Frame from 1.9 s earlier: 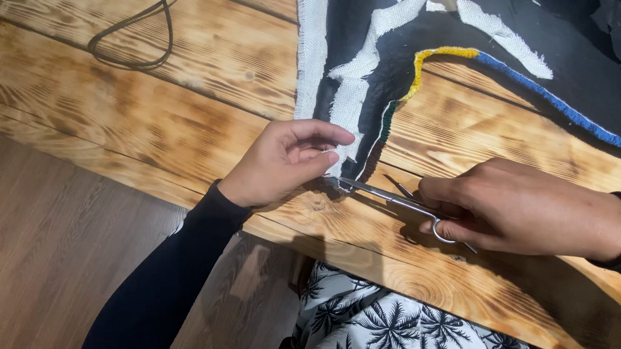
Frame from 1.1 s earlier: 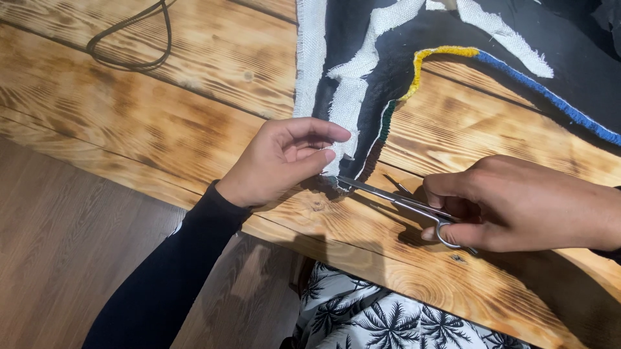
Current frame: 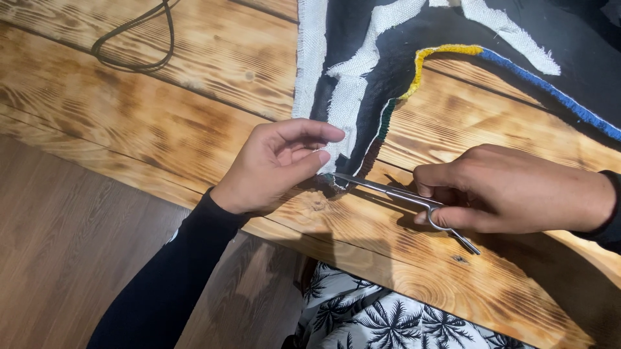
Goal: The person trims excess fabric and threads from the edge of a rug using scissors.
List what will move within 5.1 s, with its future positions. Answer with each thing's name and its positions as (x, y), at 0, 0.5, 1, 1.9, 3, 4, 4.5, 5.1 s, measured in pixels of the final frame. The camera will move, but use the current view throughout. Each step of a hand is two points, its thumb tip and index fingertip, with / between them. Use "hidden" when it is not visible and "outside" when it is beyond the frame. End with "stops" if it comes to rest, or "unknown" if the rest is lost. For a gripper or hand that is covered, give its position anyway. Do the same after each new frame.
metal scissors: (394, 192) (395, 184) (397, 178) (385, 159) (379, 155) stops
black-backed rug with white fabric edge: (467, 34) (481, 31) (493, 16) (480, 18) (475, 22) stops
left hand: (324, 158)/(339, 133) (320, 159)/(328, 132) (338, 170)/(332, 133) (320, 164)/(302, 128) (314, 159)/(297, 125) (312, 159)/(294, 123) stops
right hand: (429, 228)/(439, 211) (434, 213)/(442, 195) (436, 202)/(443, 178) (426, 172)/(413, 153) (424, 159)/(415, 147) (422, 160)/(429, 137) (418, 164)/(426, 138) (423, 162)/(435, 136)

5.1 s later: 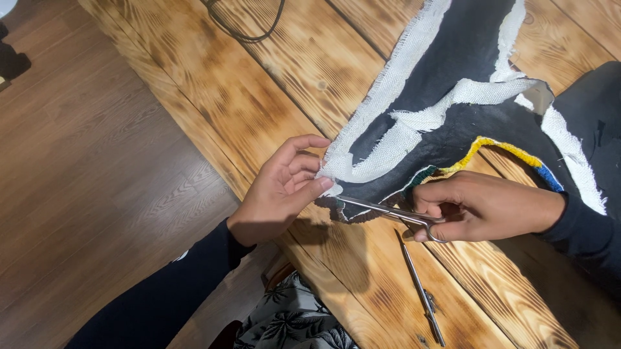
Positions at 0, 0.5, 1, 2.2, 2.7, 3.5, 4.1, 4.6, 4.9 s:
left hand: (329, 183)/(329, 144) (328, 183)/(328, 143) (327, 182)/(327, 142) (328, 181)/(330, 141) (328, 181)/(329, 140) (328, 179)/(330, 138) (331, 180)/(333, 136) (339, 183)/(342, 138) (340, 181)/(345, 139)
right hand: (426, 235)/(449, 217) (423, 233)/(444, 219) (424, 234)/(445, 216) (415, 227)/(440, 212) (420, 232)/(435, 216) (417, 232)/(431, 218) (419, 240)/(428, 226) (411, 246)/(431, 228) (423, 240)/(433, 232)

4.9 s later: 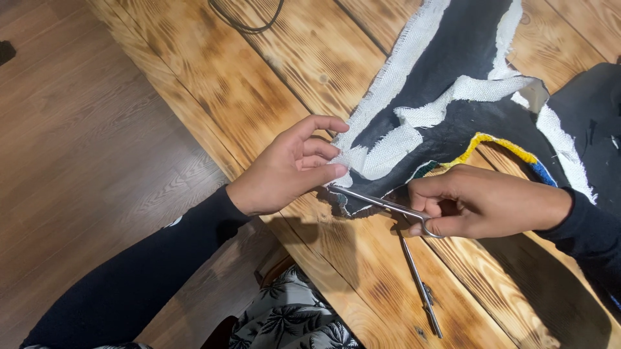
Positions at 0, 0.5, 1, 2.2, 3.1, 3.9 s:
metal scissors: (386, 205) (402, 213) (395, 238) (395, 250) (408, 272) (407, 267)
black-backed rug with white fabric edge: (525, 134) (543, 141) (525, 126) (499, 112) (470, 137) (468, 138)
left hand: (342, 172)/(347, 131) (325, 190)/(326, 184) (348, 170)/(342, 167) (354, 181)/(345, 178) (346, 221)/(333, 213) (351, 231)/(344, 223)
right hand: (423, 233)/(432, 225) (429, 256)/(456, 234) (414, 286)/(436, 277) (411, 298)/(438, 303) (433, 318)/(454, 320) (432, 311)/(462, 310)

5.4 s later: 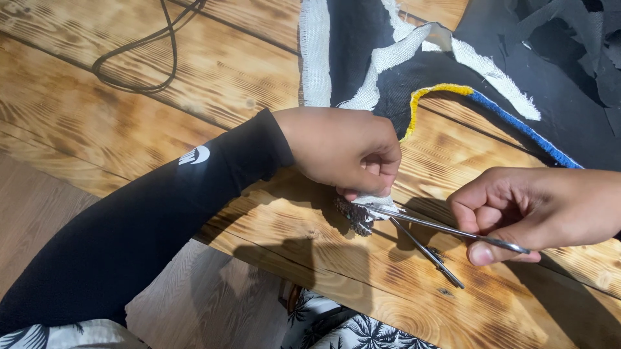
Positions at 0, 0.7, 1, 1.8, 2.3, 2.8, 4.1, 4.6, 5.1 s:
metal scissors: (441, 228) (433, 244) (431, 242) (441, 248) outside outside (478, 320) outside outside
black-backed rug with white fabric edge: (461, 76) (465, 75) (466, 74) (483, 72) (448, 115) (436, 148) (566, 172) (560, 160) (545, 147)
slim metal craft knife: (424, 249) (424, 249) (424, 249) (424, 249) (424, 249) (424, 249) (392, 268) (558, 236) (597, 106)
left hand: (383, 192)/(368, 192) (393, 189)/(378, 187) (392, 187)/(376, 186) (394, 182)/(378, 183) (324, 134)/(307, 111) (332, 175)/(320, 152) (416, 173)/(401, 139) (379, 236)/(377, 194) (394, 301)/(394, 290)
right hand: (472, 261)/(490, 252) (457, 282)/(482, 272) (456, 279)/(481, 277) (476, 288)/(496, 276) outside (619, 214)/outside (452, 343)/(457, 287) outside (620, 137)/outside

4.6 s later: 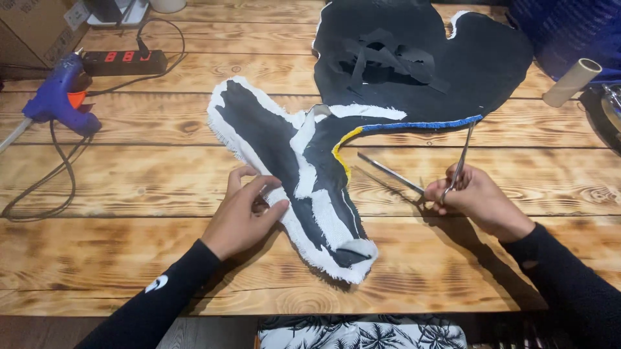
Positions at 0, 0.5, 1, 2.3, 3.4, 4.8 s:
metal scissors: (460, 165) (397, 85) (378, 163) (383, 209) (377, 216) (378, 224)
black-backed rug with white fabric edge: (353, 121) (336, 113) (325, 86) (321, 82) stops
slim metal craft knife: (398, 177) (375, 101) (355, 75) stops
left hand: (284, 206)/(275, 183) (304, 239)/(305, 236) (302, 211)/(305, 208) (320, 181)/(321, 183) (330, 187)/(330, 188) (327, 186)/(329, 187)
right hand: (438, 192)/(445, 182) (389, 111)/(403, 114) (394, 183)/(399, 191) (407, 227)/(422, 232) (392, 236)/(411, 245) (392, 247)/(418, 248)

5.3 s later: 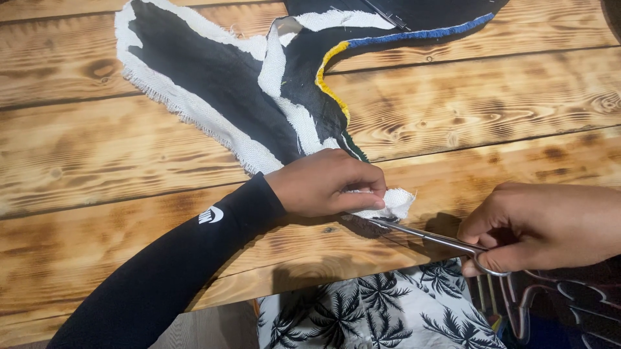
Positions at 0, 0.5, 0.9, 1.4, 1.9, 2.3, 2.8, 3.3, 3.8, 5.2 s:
metal scissors: (437, 238) (435, 237) (432, 234) (425, 232) (425, 232) (427, 231) (428, 228) (427, 228) (425, 226) (423, 224)
left hand: (381, 206)/(372, 200) (379, 205)/(372, 199) (379, 204)/(373, 197) (380, 202)/(373, 196) (379, 201)/(371, 195) (381, 199)/(375, 193) (382, 197)/(376, 191) (381, 195)/(377, 190) (383, 192)/(379, 187) (386, 189)/(379, 183)
right hand: (477, 275)/(472, 278) (471, 275)/(492, 273) (478, 273)/(469, 271) (474, 271)/(464, 268) (468, 269)/(485, 263) (464, 274)/(480, 269) (468, 263)/(465, 263) (462, 263)/(469, 264) (461, 261)/(494, 254) (457, 259)/(494, 251)

